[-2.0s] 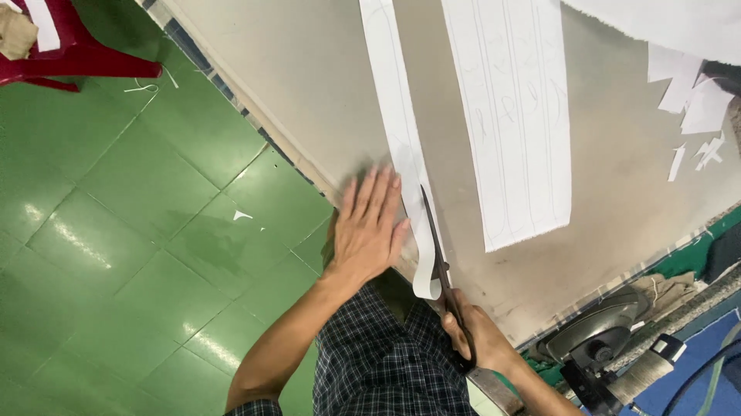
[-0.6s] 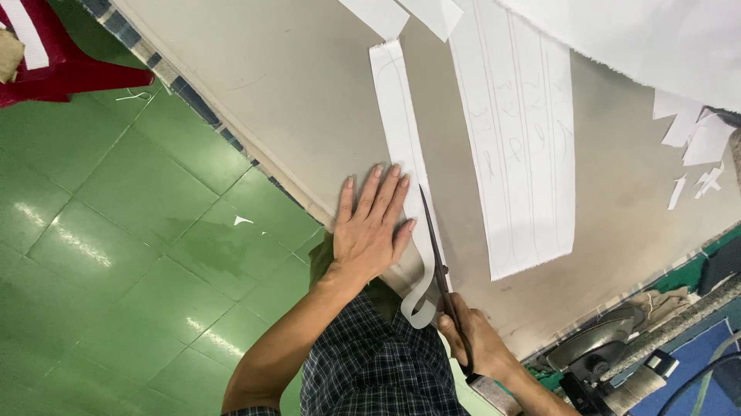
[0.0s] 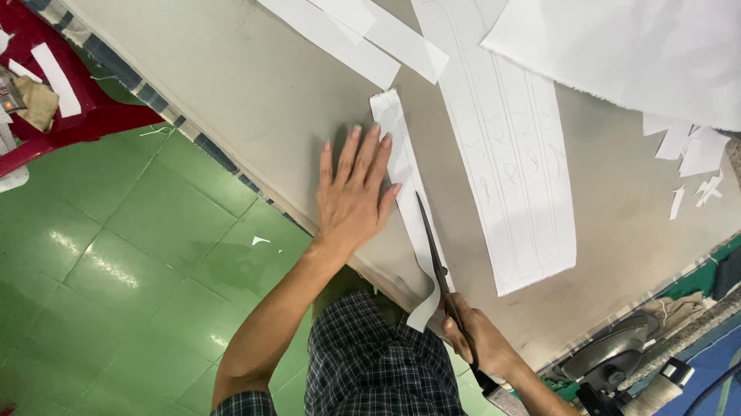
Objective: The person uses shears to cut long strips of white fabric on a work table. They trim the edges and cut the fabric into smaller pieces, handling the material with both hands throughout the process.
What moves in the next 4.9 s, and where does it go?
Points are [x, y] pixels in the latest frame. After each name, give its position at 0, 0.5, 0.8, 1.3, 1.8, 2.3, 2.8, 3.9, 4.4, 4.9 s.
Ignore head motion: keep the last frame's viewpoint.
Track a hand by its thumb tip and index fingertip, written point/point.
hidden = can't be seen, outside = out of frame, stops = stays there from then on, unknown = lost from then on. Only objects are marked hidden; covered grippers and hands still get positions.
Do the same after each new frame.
large black tailor's shears: [441, 273] [435, 260] [435, 264] [426, 233] [430, 232] [418, 195] [422, 192] [432, 187] [568, 282] [609, 329]
long white fabric strip: [411, 208] [412, 203] [411, 201] [406, 199] [405, 198] [398, 191] [398, 190] [400, 201] [504, 252] [421, 77]
thin white fabric offcut: hidden hidden hidden hidden hidden [435, 222] [435, 222] [435, 222] [479, 312] [611, 244]
left hand: [400, 183]/[388, 136] [402, 174]/[394, 126] [402, 174]/[393, 125] [402, 173]/[390, 124] [396, 156]/[384, 101] [392, 152]/[382, 96] [394, 153]/[382, 97] [394, 154]/[381, 95] [541, 251]/[525, 244] outside
right hand: [441, 321]/[442, 323] [434, 307]/[436, 314] [434, 311]/[434, 312] [419, 280]/[421, 278] [424, 280]/[422, 281] [407, 241]/[411, 240] [414, 234]/[418, 241] [431, 227]/[440, 237] [529, 348]/[535, 330] [553, 362]/[554, 353]

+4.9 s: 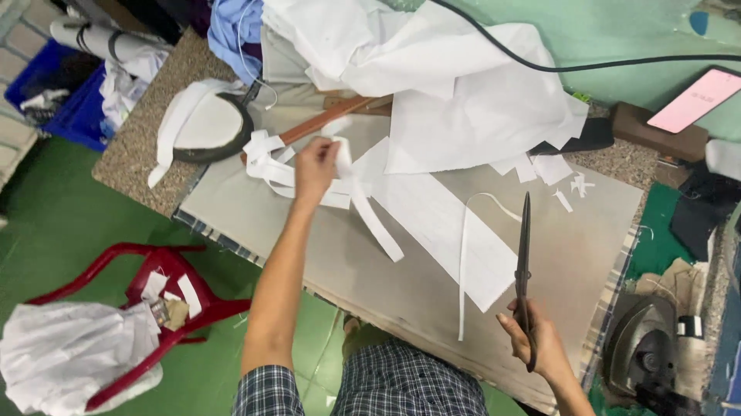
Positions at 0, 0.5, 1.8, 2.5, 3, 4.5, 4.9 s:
large black tailor's shears: [522, 276] [475, 294] [535, 308] [497, 292] [528, 319] [496, 378] [498, 377]
long white fabric strip: [357, 194] [308, 185] [300, 193] [300, 193] [300, 193] hidden hidden
long white fabric strip: [281, 174] [318, 184] [387, 281] [359, 261] [359, 264] [399, 296] [401, 296]
left hand: [337, 144]/[335, 147] [367, 218]/[366, 206] [309, 247]/[307, 243] [413, 307]/[406, 286] [450, 343]/[430, 313] [455, 352]/[464, 356] [456, 353]/[463, 354]
right hand: [501, 314]/[509, 314] [453, 331]/[464, 328] [475, 317]/[504, 320] [510, 319]/[507, 298] [549, 357]/[550, 358] [514, 412]/[505, 408] [514, 412]/[511, 409]

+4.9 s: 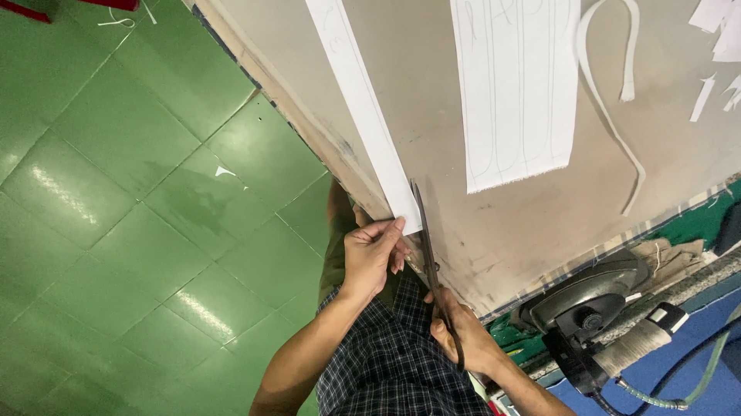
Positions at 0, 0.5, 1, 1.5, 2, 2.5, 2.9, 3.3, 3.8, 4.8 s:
large black tailor's shears: [432, 268] [436, 269] [441, 268] [440, 252] [432, 244] [431, 240] [433, 242] [416, 209] [412, 198] [399, 173]
long white fabric strip: [361, 104] [363, 107] [366, 106] [362, 97] [346, 65] [344, 58] [343, 51] [335, 32] [332, 23] [321, 3]
left hand: [401, 223]/[408, 228] [401, 222]/[409, 229] [403, 223]/[409, 231] [402, 225]/[410, 229] [374, 166]/[360, 127] [378, 158]/[361, 107] [377, 155]/[361, 105] [374, 154]/[361, 105] [370, 151]/[359, 103] [338, 59]/outside
right hand: [432, 317]/[423, 302] [439, 319]/[432, 309] [444, 317]/[440, 309] [444, 307]/[442, 290] [435, 295]/[432, 290] [430, 289]/[430, 285] [433, 291]/[432, 288] [409, 260]/[414, 257] [408, 250]/[412, 247] [392, 224]/[394, 225]

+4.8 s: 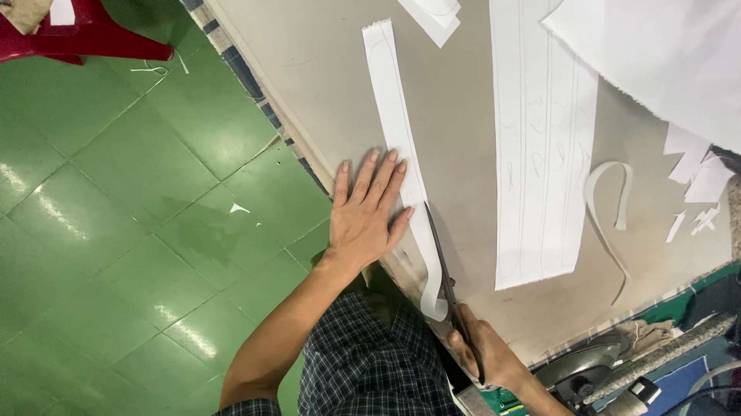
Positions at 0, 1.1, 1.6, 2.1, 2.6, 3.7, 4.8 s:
large black tailor's shears: [448, 283] [432, 233] [428, 230] [427, 227] [422, 204] [419, 183] [417, 151]
long white fabric strip: [405, 168] [406, 183] [409, 184] [406, 175] [403, 168] [398, 155] [391, 146]
left hand: [414, 207]/[405, 160] [394, 178]/[377, 128] [394, 124]/[392, 65] [393, 122]/[390, 64] [392, 121]/[387, 63] [389, 105]/[379, 37] [388, 102]/[378, 35]
right hand: [448, 334]/[441, 323] [427, 282]/[425, 281] [421, 282]/[423, 283] [420, 272]/[420, 271] [415, 252]/[412, 252] [412, 228]/[412, 234] [407, 191]/[415, 209]

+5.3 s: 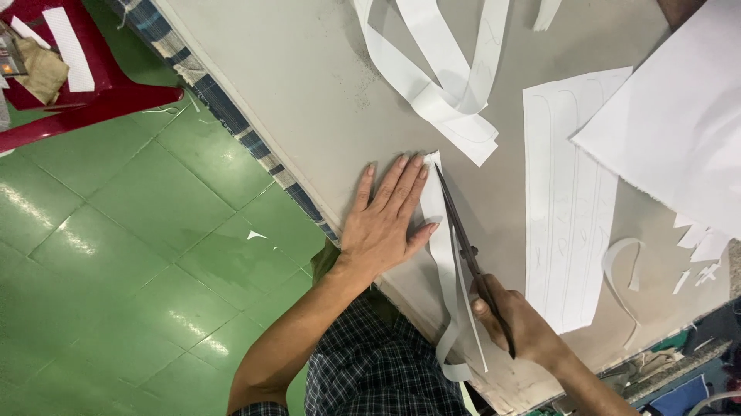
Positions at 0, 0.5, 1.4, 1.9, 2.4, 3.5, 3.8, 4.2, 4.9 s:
large black tailor's shears: [469, 252] [491, 281] outside outside outside outside outside outside outside
long white fabric strip: [446, 268] [462, 309] outside outside outside outside outside outside outside
left hand: [439, 223]/[428, 165] [460, 247]/[437, 184] outside outside outside outside outside outside outside
right hand: [473, 305]/[473, 307] [492, 353]/[485, 331] outside outside outside outside outside outside outside

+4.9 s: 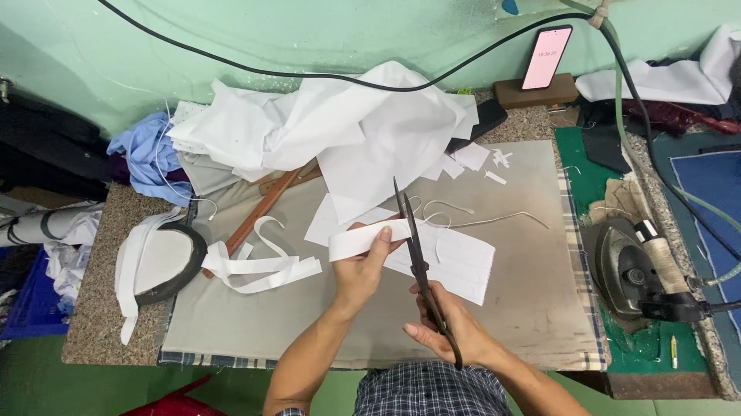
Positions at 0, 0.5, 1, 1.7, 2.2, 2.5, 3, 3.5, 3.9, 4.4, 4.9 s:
left hand: [387, 233]/[386, 233] [388, 239]/[384, 237] [385, 232]/[389, 222] [386, 231]/[387, 233] [385, 231]/[385, 231] [385, 232]/[386, 231] [384, 234]/[383, 236] [383, 235]/[380, 242] [382, 234]/[377, 243] [381, 233]/[375, 246] [381, 234]/[371, 250]
right hand: [406, 328]/[409, 298] [409, 325]/[415, 303] [408, 330]/[407, 291] [405, 325]/[409, 296] [404, 321]/[410, 299] [406, 321]/[412, 302] [407, 320]/[414, 301] [409, 320]/[418, 300] [411, 320]/[419, 302] [414, 318]/[422, 300] [418, 319]/[425, 301]

